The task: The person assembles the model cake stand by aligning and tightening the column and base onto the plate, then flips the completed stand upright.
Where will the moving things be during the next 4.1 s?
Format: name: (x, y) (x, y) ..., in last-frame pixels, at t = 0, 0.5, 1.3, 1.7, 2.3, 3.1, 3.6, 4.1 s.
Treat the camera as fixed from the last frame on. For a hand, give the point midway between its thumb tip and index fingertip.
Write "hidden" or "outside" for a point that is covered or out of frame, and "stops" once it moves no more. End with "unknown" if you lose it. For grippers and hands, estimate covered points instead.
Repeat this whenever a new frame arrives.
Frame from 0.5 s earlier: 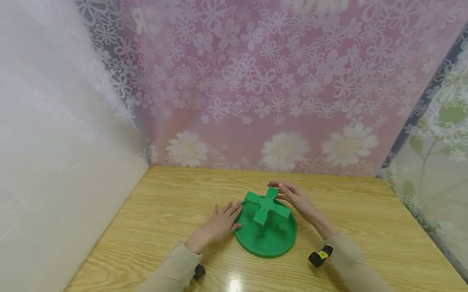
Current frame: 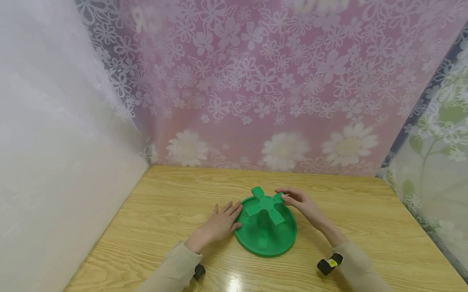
right hand: (283, 193) (290, 210) (288, 192) (291, 204) (293, 198) (284, 191) (280, 195) (280, 196)

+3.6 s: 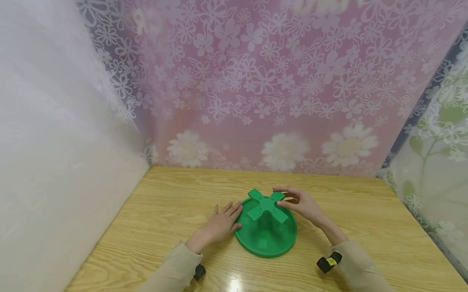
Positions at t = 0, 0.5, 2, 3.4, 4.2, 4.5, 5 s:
green cross-shaped base with column: (267, 204) (267, 204) (267, 204) (265, 195) (262, 181) (262, 177) (262, 170)
round green plate: (265, 228) (265, 228) (265, 228) (265, 220) (264, 211) (264, 210) (266, 204)
right hand: (280, 195) (280, 196) (299, 212) (295, 210) (297, 196) stops

